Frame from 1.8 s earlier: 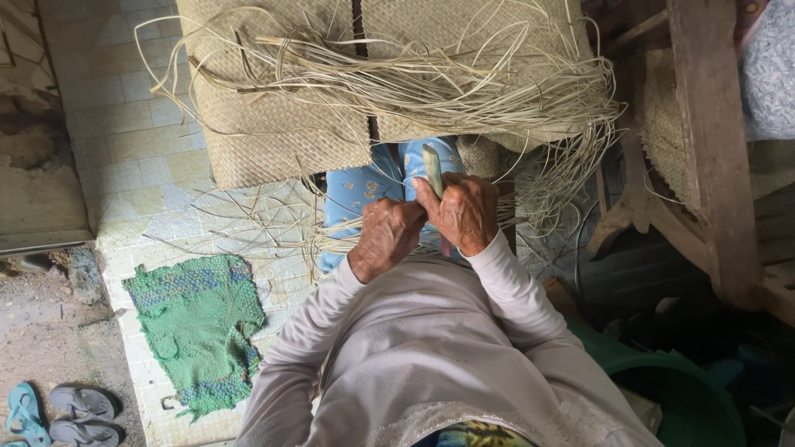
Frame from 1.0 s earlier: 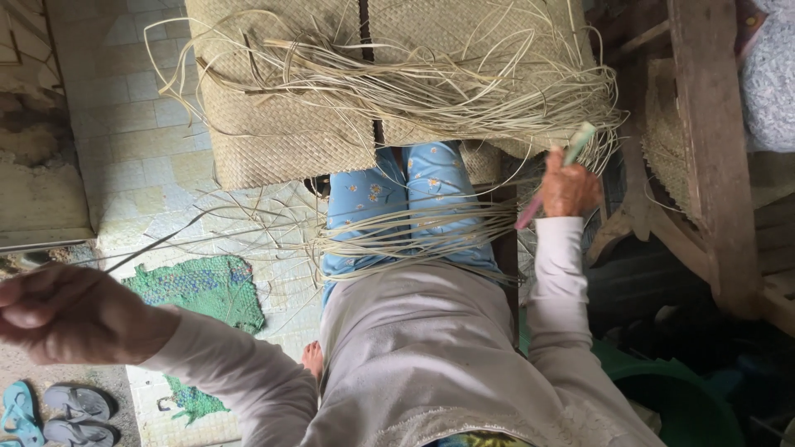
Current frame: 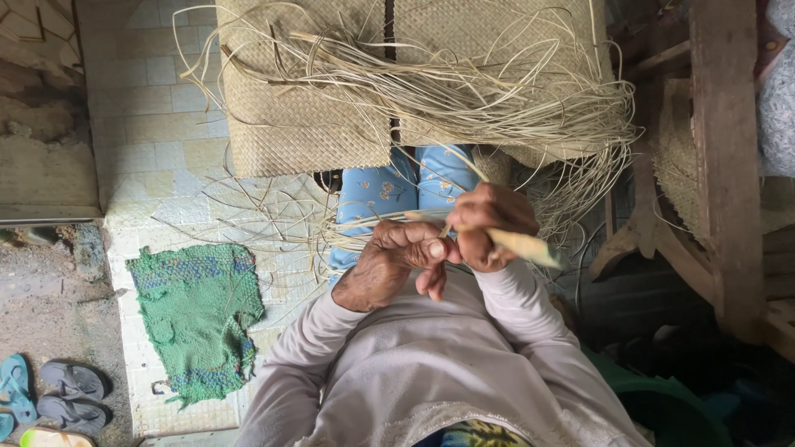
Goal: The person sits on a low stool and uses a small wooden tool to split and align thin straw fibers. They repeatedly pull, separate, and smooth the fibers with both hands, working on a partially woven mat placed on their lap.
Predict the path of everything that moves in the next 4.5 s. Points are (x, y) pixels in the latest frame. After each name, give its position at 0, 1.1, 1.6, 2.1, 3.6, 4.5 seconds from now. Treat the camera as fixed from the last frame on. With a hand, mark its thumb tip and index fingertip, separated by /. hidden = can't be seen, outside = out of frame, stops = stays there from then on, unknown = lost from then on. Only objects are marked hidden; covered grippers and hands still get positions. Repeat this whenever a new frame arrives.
flat wooden tool with pink end: (487, 233) (549, 185) (633, 187) (625, 202) (429, 213) (736, 244)
long thin straw strand: (447, 226) (422, 167) (500, 164) (466, 206) (397, 205) (534, 103)
left hand: (443, 250)/(451, 263) (265, 175)/(296, 187) (336, 182)/(340, 186) (298, 184)/(287, 202) (414, 235)/(409, 237) (350, 194)/(356, 201)
right hand: (458, 218)/(458, 226) (536, 170)/(523, 172) (544, 144)/(530, 148) (597, 130)/(599, 120) (396, 205)/(391, 203) (722, 199)/(712, 207)

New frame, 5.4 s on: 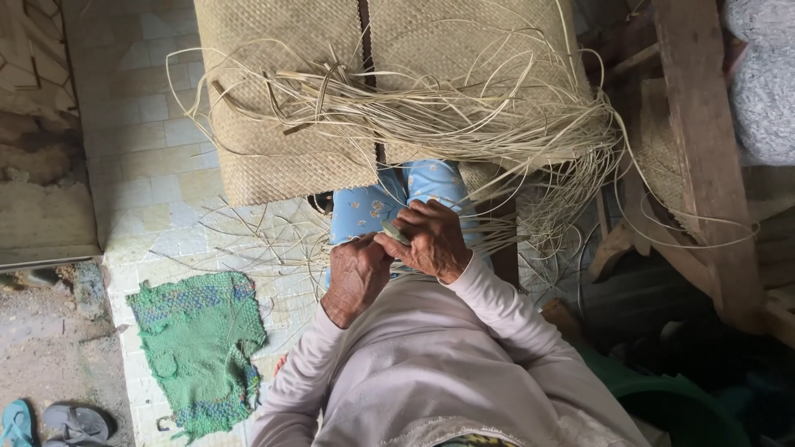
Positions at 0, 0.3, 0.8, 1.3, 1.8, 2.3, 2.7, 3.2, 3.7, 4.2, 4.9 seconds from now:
flat wooden tool with pink end: (405, 242) (416, 223) (547, 163) (619, 176) (404, 225) (407, 222) (486, 180) (513, 179) (388, 245) (478, 173) (423, 231)
long thin straw strand: (385, 237) (386, 232) (440, 194) (475, 177) (381, 228) (399, 243) (421, 217) (417, 232) (366, 241) (375, 212) (386, 160)
left hand: (389, 248)/(382, 259) (402, 245)/(393, 263) (320, 230)/(322, 241) (346, 210)/(339, 226) (387, 233)/(377, 246) (396, 238)/(382, 262) (366, 260)/(367, 275) (349, 265)/(353, 279) (379, 265)/(353, 290) (243, 273)/(231, 260) (405, 229)/(409, 230)
right hand: (374, 237)/(398, 233) (391, 212)/(414, 222) (527, 140)/(536, 167) (621, 146)/(589, 162) (376, 218)/(403, 228) (380, 208)/(406, 227) (464, 159)/(486, 182) (482, 154)/(491, 164) (358, 241)/(387, 250) (459, 155)/(474, 184) (397, 222)/(425, 236)

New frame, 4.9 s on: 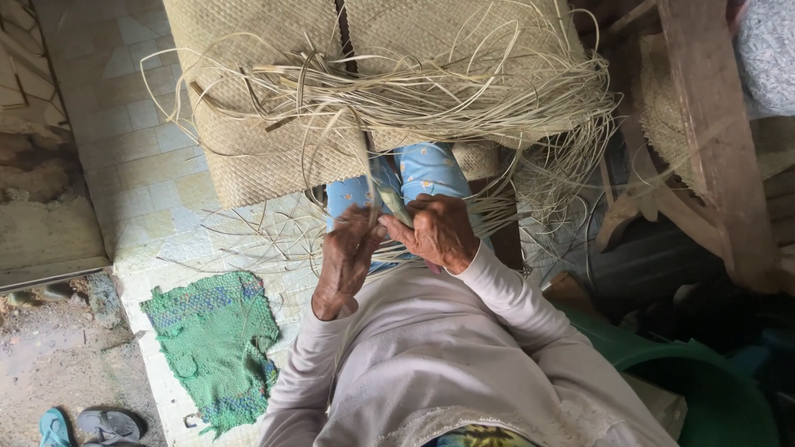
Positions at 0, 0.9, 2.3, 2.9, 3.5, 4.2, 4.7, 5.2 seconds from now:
flat wooden tool with pink end: (409, 225) (422, 211) (449, 176) (569, 143) (398, 188) (496, 134) (406, 205) (411, 195)
long thin straw strand: (364, 155) (377, 176) (361, 187) (244, 138) (280, 70) (397, 185) (312, 58) (311, 98)
left hand: (390, 224)/(395, 224) (407, 243)/(395, 271) (367, 251)/(371, 254) (318, 255)/(304, 273) (375, 212)/(345, 230) (308, 236)/(313, 245) (387, 214)/(386, 213) (391, 230)/(387, 245)
right hand: (380, 218)/(413, 229) (398, 191)/(426, 215) (420, 156)/(440, 174) (562, 116)/(554, 123) (363, 182)/(391, 183) (485, 106)/(502, 132) (377, 192)/(416, 206) (388, 176)/(417, 202)

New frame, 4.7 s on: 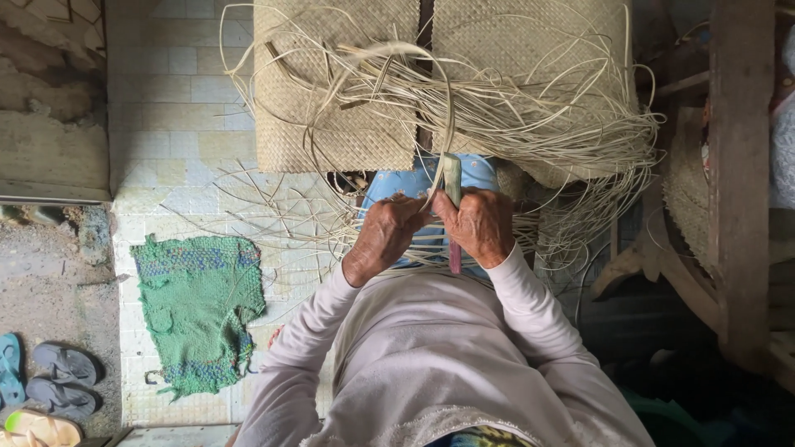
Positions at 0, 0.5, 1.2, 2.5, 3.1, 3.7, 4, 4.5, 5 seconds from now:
flat wooden tool with pink end: (453, 211) (457, 202) (491, 215) (452, 222) (458, 212) (611, 196) (500, 207) (644, 200) (611, 221)
long thin straw strand: (404, 50) (394, 86) (410, 116) (412, 107) (400, 95) (458, 230) (445, 215) (510, 229) (456, 172)
left hand: (432, 215)/(430, 214) (435, 232)/(428, 245) (410, 256)/(395, 269) (439, 234)/(432, 233) (440, 248)/(433, 269) (393, 244)/(380, 237) (419, 229)/(416, 222) (428, 241)/(426, 252) (399, 210)/(393, 223)
right hand: (430, 192)/(461, 215) (441, 179)/(458, 210) (466, 192)/(487, 206) (430, 214)/(453, 227) (436, 193)/(464, 218) (620, 173)/(598, 190) (472, 208)/(466, 206) (619, 197)/(623, 212) (595, 207)/(578, 218)

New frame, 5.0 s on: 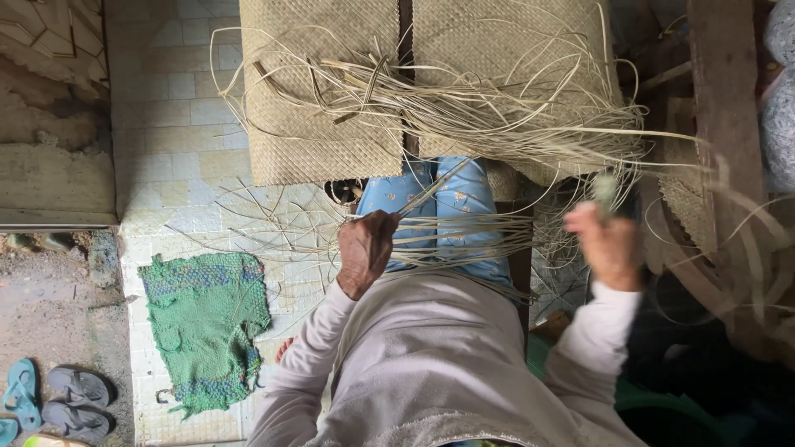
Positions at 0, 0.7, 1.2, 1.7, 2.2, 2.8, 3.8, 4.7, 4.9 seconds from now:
flat wooden tool with pink end: (605, 217) (438, 227) (546, 187) (446, 225) (476, 208) (440, 219) (479, 206) (522, 217) (597, 241)
long thin straw strand: (447, 178) (409, 232) (388, 202) (421, 221) (430, 233) (392, 180) (402, 218) (443, 214) (427, 229)
left hand: (394, 219)/(389, 232) (423, 244)/(414, 258) (224, 226)/(219, 244) (411, 235)/(418, 221) (396, 259)/(397, 265) (429, 241)/(421, 248) (307, 211)/(315, 186) (328, 196)/(350, 193) (239, 205)/(249, 202)
right hand: (588, 204)/(572, 216) (412, 219)/(439, 232) (525, 163)/(530, 197) (426, 220)/(450, 241) (462, 182)/(479, 213) (422, 220)/(446, 231) (459, 204)/(457, 204) (510, 220)/(515, 222) (573, 234)/(583, 242)

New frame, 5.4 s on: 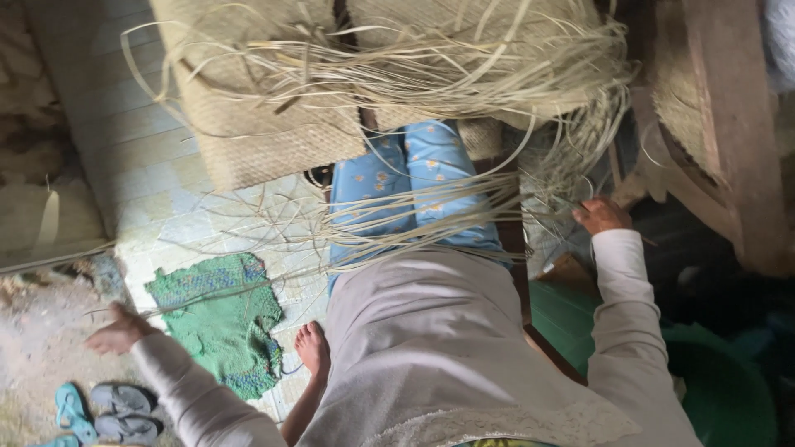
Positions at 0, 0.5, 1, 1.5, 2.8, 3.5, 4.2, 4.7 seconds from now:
flat wooden tool with pink end: (596, 214) (534, 162) (455, 166) (443, 164) (462, 138) (520, 50) (505, 74) (604, 6)
long thin straw strand: hidden hidden hidden (365, 68) (427, 158) (419, 106) outside (504, 47)
left hand: (102, 300)/(83, 343) (279, 166)/(277, 151) (343, 84)/(340, 77) (359, 67)/(353, 70) (402, 199)/(411, 211) (325, 200)/(328, 214) (243, 130)/(269, 148) (367, 165)/(366, 173)
right hand: (575, 211)/(583, 214) (508, 165)/(518, 165) (429, 166)/(436, 166) (420, 168)/(426, 172) (437, 114)/(426, 121) (504, 10)/(497, 24) (482, 32)/(471, 38) outside

